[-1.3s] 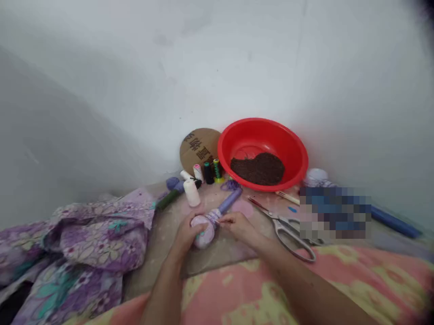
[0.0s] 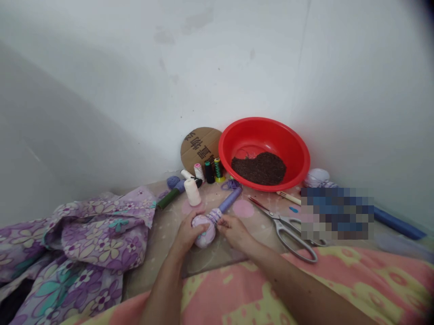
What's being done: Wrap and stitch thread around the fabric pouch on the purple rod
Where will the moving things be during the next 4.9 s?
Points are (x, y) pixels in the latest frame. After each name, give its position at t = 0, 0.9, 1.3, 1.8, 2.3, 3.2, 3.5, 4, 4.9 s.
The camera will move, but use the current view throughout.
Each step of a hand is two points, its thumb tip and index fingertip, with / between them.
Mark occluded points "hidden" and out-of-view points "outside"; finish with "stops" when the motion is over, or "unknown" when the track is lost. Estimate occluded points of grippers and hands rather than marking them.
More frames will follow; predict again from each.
floral fabric pouch on purple rod: (214, 217) (216, 218) (217, 219) (218, 224) (217, 225) (222, 223) (222, 221) (222, 220) (215, 218)
sewing needle with thread: (218, 224) hidden hidden hidden hidden (229, 208) (238, 200) (258, 179) (223, 219)
left hand: (206, 225)/(205, 213) (210, 230)/(203, 206) (213, 234)/(205, 205) (219, 242)/(211, 205) (221, 243)/(214, 206) (220, 240)/(212, 205) (218, 237)/(209, 205) (217, 233)/(208, 205) (209, 229)/(203, 206)
right hand: (220, 227)/(217, 229) (219, 225)/(220, 223) (225, 223)/(220, 220) (221, 219)/(222, 219) (224, 221)/(223, 220) (230, 201)/(230, 206) (238, 193)/(238, 196) (258, 183)/(257, 185) (224, 222)/(220, 224)

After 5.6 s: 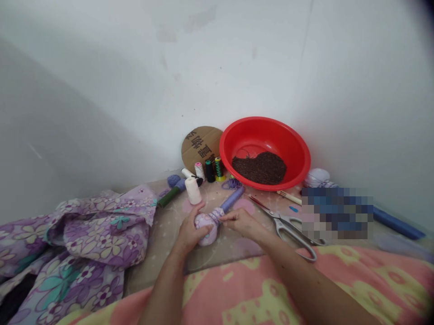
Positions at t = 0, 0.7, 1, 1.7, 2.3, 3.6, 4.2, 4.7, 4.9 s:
sewing needle with thread: (222, 219) (219, 219) (219, 218) hidden hidden (232, 207) (253, 181) (227, 207) (222, 214)
left hand: (209, 227)/(204, 204) (208, 226)/(203, 204) (208, 224)/(203, 204) (211, 226)/(205, 205) (216, 232)/(206, 202) (221, 237)/(213, 205) (213, 230)/(208, 205) (213, 225)/(208, 206) (213, 229)/(208, 209)
right hand: (226, 224)/(216, 221) (224, 223)/(215, 221) (222, 223)/(216, 218) (222, 223)/(220, 222) (227, 225)/(220, 217) (232, 198)/(233, 204) (255, 184)/(254, 189) (227, 208)/(230, 215) (223, 216)/(221, 221)

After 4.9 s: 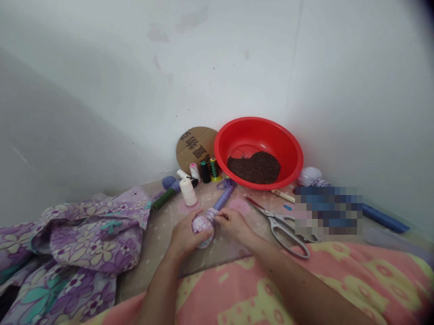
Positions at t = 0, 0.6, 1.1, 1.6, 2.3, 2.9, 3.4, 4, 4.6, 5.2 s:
floral fabric pouch on purple rod: (211, 215) (211, 216) (210, 216) (210, 216) (210, 214) (211, 215) (212, 217) (216, 223) (217, 220) (219, 218)
sewing needle with thread: (217, 215) (218, 219) (216, 220) (215, 220) (215, 220) (215, 222) hidden hidden (226, 205) (241, 188)
left hand: (208, 230)/(203, 211) (204, 229)/(203, 216) (204, 227)/(202, 215) (203, 227)/(201, 215) (203, 226)/(201, 216) (205, 228)/(202, 215) (210, 232)/(200, 203) (219, 235)/(212, 207) (215, 230)/(214, 217) (213, 234)/(212, 216)
right hand: (218, 217)/(216, 222) (220, 222)/(215, 224) (219, 223)/(213, 223) (220, 224)/(212, 220) (217, 223)/(214, 227) (216, 222)/(215, 224) (220, 222)/(213, 221) (220, 220)/(218, 218) (226, 200)/(227, 205) (245, 185)/(244, 191)

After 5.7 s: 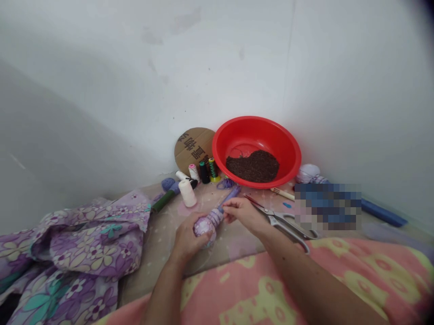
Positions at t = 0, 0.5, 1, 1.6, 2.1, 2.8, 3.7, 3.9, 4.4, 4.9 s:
sewing needle with thread: (223, 207) (218, 220) (217, 222) hidden hidden hidden hidden hidden hidden hidden
left hand: (208, 232)/(208, 217) (204, 223)/(205, 215) (203, 222)/(204, 214) (204, 222)/(204, 214) (202, 224)/(203, 213) (202, 223)/(203, 212) (202, 221)/(206, 215) (208, 231)/(206, 216) stops
right hand: (223, 209)/(222, 210) (220, 224)/(217, 227) (222, 228)/(216, 231) (220, 229)/(215, 231) (217, 226)/(216, 228) (219, 227)/(219, 230) (221, 231)/(218, 231) (220, 230)/(218, 230) (219, 227)/(217, 228) (224, 230)/(220, 231)

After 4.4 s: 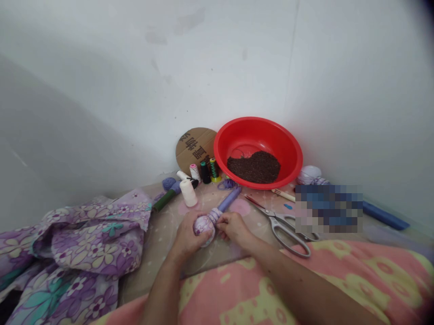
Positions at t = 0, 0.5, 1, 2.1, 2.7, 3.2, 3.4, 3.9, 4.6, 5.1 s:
sewing needle with thread: hidden hidden hidden hidden hidden (219, 205) (221, 201) (238, 187) (224, 215) (223, 224)
left hand: (208, 231)/(207, 216) (208, 230)/(205, 215) (207, 230)/(205, 216) (210, 229)/(208, 216) (212, 233)/(210, 218) (212, 228)/(210, 218) (209, 225)/(209, 218) (206, 223)/(207, 218) stops
right hand: (220, 227)/(218, 228) (225, 230)/(221, 231) (220, 226)/(219, 228) (220, 214)/(216, 215) (215, 209)/(213, 212) (219, 206)/(220, 209) (222, 205)/(222, 205) (239, 191)/(240, 191) (225, 219)/(224, 221) (230, 228)/(226, 229)

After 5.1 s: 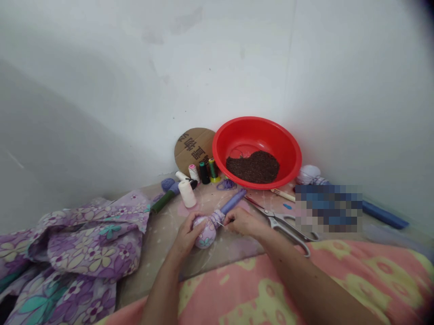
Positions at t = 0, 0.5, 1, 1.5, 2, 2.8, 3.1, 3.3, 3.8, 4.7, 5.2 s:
floral fabric pouch on purple rod: (216, 218) (216, 217) (216, 218) (215, 217) (218, 218) (215, 221) (216, 220) (215, 221) (218, 218) (217, 216) (199, 215)
sewing needle with thread: (222, 225) (220, 227) hidden hidden hidden hidden (220, 203) (219, 206) (221, 204) (237, 189) (221, 205)
left hand: (204, 222)/(205, 217) (204, 222)/(205, 217) (205, 223)/(205, 218) (207, 225)/(207, 218) (206, 222)/(209, 218) (216, 231)/(207, 211) (216, 235)/(209, 215) (214, 233)/(209, 215) (206, 224)/(207, 213) (202, 224)/(203, 213) (185, 221)/(184, 214)
right hand: (229, 229)/(225, 230) (226, 231)/(223, 232) (222, 228)/(221, 230) (221, 225)/(220, 219) (223, 217)/(222, 219) (218, 216)/(217, 219) (217, 212)/(217, 215) (219, 217)/(218, 220) (225, 207)/(223, 206) (239, 192)/(237, 192) (224, 207)/(222, 209)

